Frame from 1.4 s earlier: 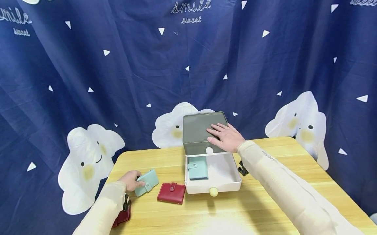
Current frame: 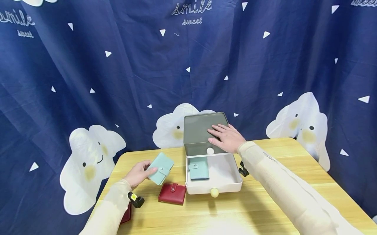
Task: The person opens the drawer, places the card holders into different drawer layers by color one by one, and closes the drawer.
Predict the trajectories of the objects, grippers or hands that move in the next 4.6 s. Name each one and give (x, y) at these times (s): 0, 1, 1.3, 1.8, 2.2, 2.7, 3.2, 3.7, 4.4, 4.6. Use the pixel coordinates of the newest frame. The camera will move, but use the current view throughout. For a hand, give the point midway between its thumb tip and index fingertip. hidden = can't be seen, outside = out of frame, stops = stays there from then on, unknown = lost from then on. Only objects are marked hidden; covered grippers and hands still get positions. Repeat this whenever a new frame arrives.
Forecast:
light blue card holder: (160, 168) (169, 164) (176, 165) (192, 170) (198, 171) (206, 172) (213, 170) (221, 170) (227, 171) (228, 171)
left hand: (156, 169) (163, 169) (170, 169) (185, 172) (193, 173) (202, 171) (209, 169) (217, 171) (222, 173) (223, 174)

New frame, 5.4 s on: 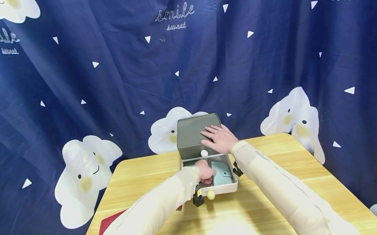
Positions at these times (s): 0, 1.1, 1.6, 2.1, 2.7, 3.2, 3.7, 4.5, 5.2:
light blue card holder: (221, 174) (209, 176) stops
left hand: (213, 176) (212, 175) (203, 172) (183, 175) (186, 188) (195, 193) (202, 202) (210, 200) (210, 199)

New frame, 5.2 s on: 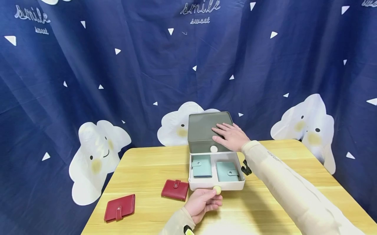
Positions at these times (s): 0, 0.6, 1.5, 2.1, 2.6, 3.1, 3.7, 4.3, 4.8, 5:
white drawer with yellow knob: (216, 174) (216, 174) (217, 172) (216, 170) (216, 167) (215, 164) (214, 161) (213, 158) stops
left hand: (219, 194) (219, 194) (220, 190) (220, 185) (219, 179) (218, 172) (217, 166) stops

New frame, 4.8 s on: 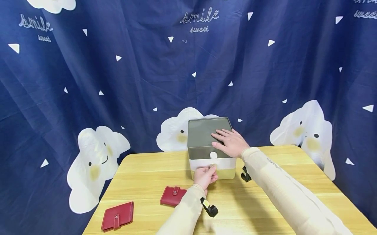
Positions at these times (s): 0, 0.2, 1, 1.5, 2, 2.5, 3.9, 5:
left hand: (216, 170) (216, 171) (214, 180) (215, 180) (216, 180) (216, 180) (217, 183) (219, 190)

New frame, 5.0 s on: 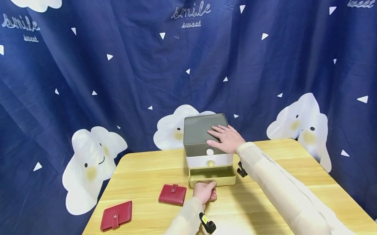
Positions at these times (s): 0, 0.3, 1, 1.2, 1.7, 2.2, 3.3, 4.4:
yellow drawer with gray knob: (212, 177) (212, 178) (213, 181) (213, 181) (215, 184) stops
left hand: (215, 187) (216, 189) (217, 195) (218, 197) (220, 203) (220, 207) (216, 212) (180, 185)

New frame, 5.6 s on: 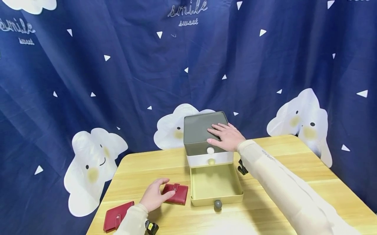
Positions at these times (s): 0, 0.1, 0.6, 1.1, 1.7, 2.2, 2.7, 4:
red card holder: (176, 194) (176, 194) (176, 194) (178, 194) (178, 195) (177, 195) (175, 197) (171, 206)
left hand: (171, 186) (171, 187) (176, 193) (177, 195) (177, 196) (175, 200) (174, 196) (168, 201)

